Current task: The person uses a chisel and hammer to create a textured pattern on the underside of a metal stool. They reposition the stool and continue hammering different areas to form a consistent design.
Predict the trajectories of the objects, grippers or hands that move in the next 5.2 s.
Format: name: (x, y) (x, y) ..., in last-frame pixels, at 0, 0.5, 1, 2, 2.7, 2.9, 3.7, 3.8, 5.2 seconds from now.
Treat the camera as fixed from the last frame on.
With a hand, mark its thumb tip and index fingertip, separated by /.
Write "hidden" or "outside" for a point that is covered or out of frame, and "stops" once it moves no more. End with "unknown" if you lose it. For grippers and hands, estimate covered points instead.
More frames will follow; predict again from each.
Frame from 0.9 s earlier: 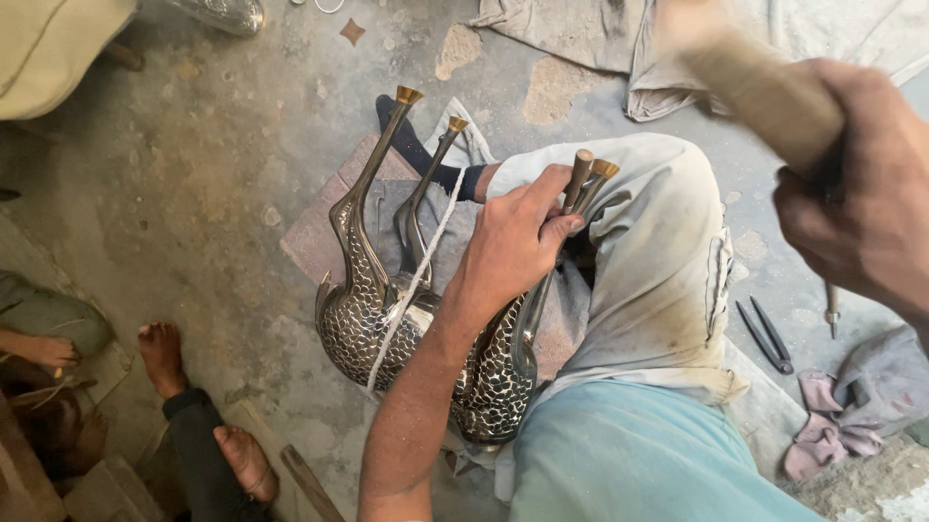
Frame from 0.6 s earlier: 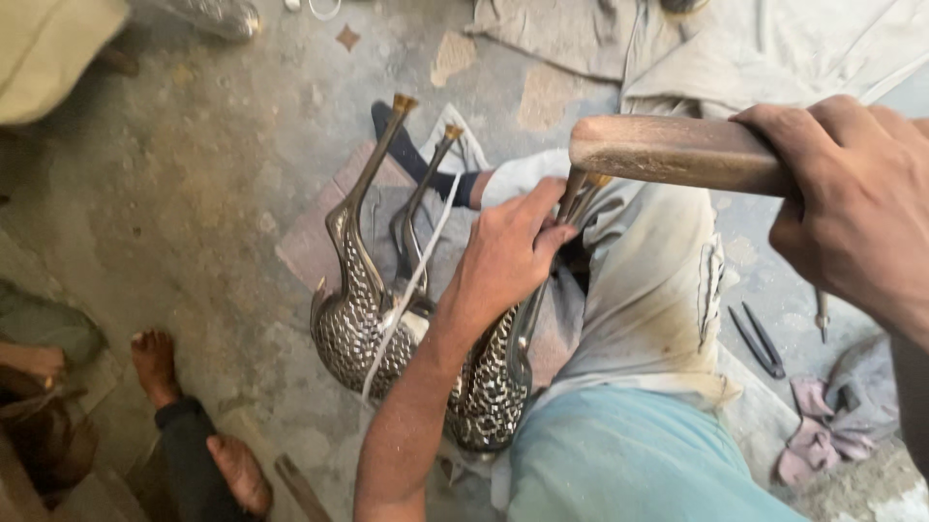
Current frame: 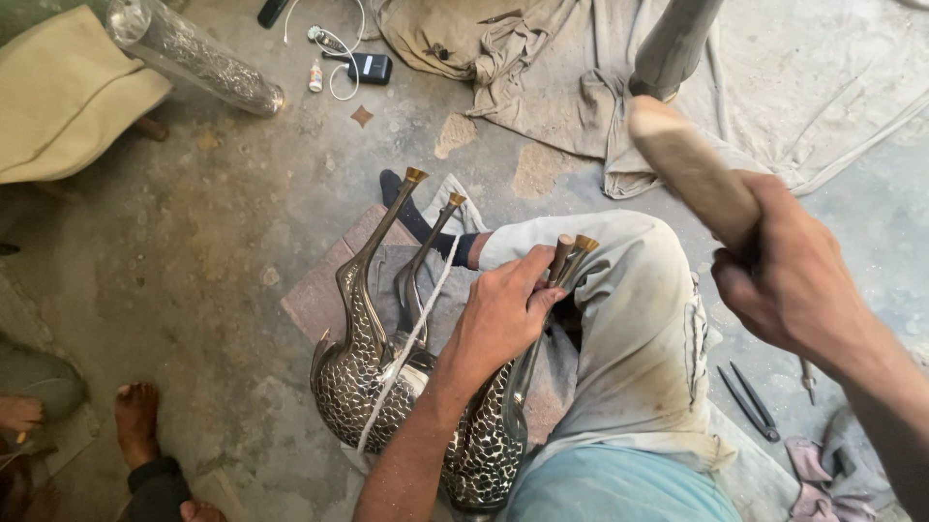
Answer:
wooden mallet stick: (711, 186) (719, 231) (690, 202) (688, 197) (691, 239) (692, 244) (685, 260) (692, 239) (687, 269)
small chisel: (559, 260) (558, 272) (560, 269) (559, 279) (555, 286) (555, 288) (555, 297) (555, 295) (554, 307)
left hand: (562, 291)/(556, 254) (562, 297)/(556, 260) (562, 302)/(553, 268) (558, 312)/(551, 277) (556, 319)/(548, 281) (556, 320)/(548, 285) (558, 324)/(551, 288) (557, 326)/(550, 289) (556, 336)/(551, 295)
right hand: (726, 256)/(726, 183) (733, 245)/(690, 200) (721, 258)/(698, 188) (700, 254)/(693, 206) (723, 262)/(694, 210) (725, 270)/(694, 215) (726, 291)/(694, 237) (723, 284)/(700, 231) (720, 302)/(693, 243)

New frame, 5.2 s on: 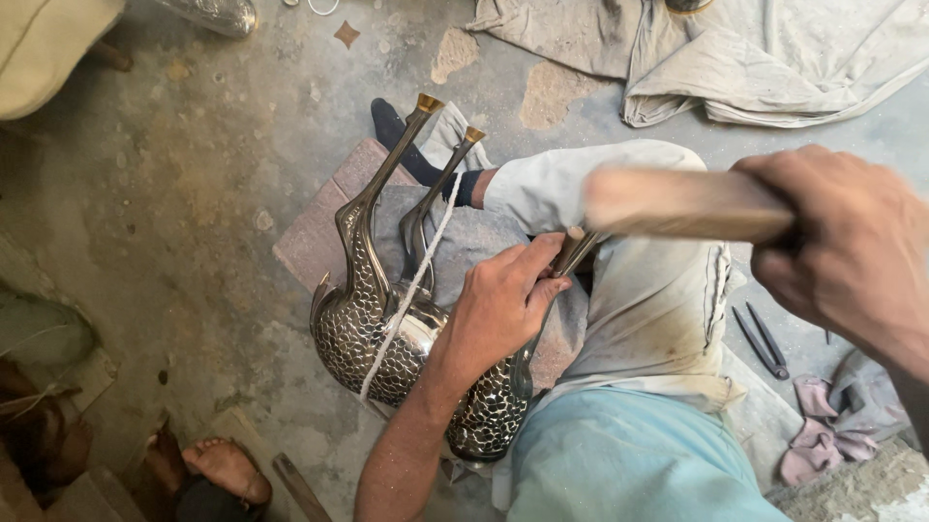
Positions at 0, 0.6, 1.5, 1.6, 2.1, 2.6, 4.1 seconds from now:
wooden mallet stick: (726, 206) (733, 229) (680, 283) (681, 287) (692, 275) (492, 289) (373, 424)
small chisel: (568, 251) (576, 266) (391, 484) (401, 471) (408, 425) (426, 416) hidden
left hand: (569, 283)/(565, 237) (566, 293)/(571, 253) (415, 476)/(394, 469) (421, 466)/(398, 455) (433, 422)/(398, 404) (441, 402)/(429, 406) (481, 388)/(473, 390)
right hand: (760, 243)/(737, 175) (760, 263)/(759, 224) (632, 285)/(652, 269) (630, 290)/(650, 274) (641, 278)/(658, 259) (547, 317)/(492, 278) (382, 391)/(335, 391)

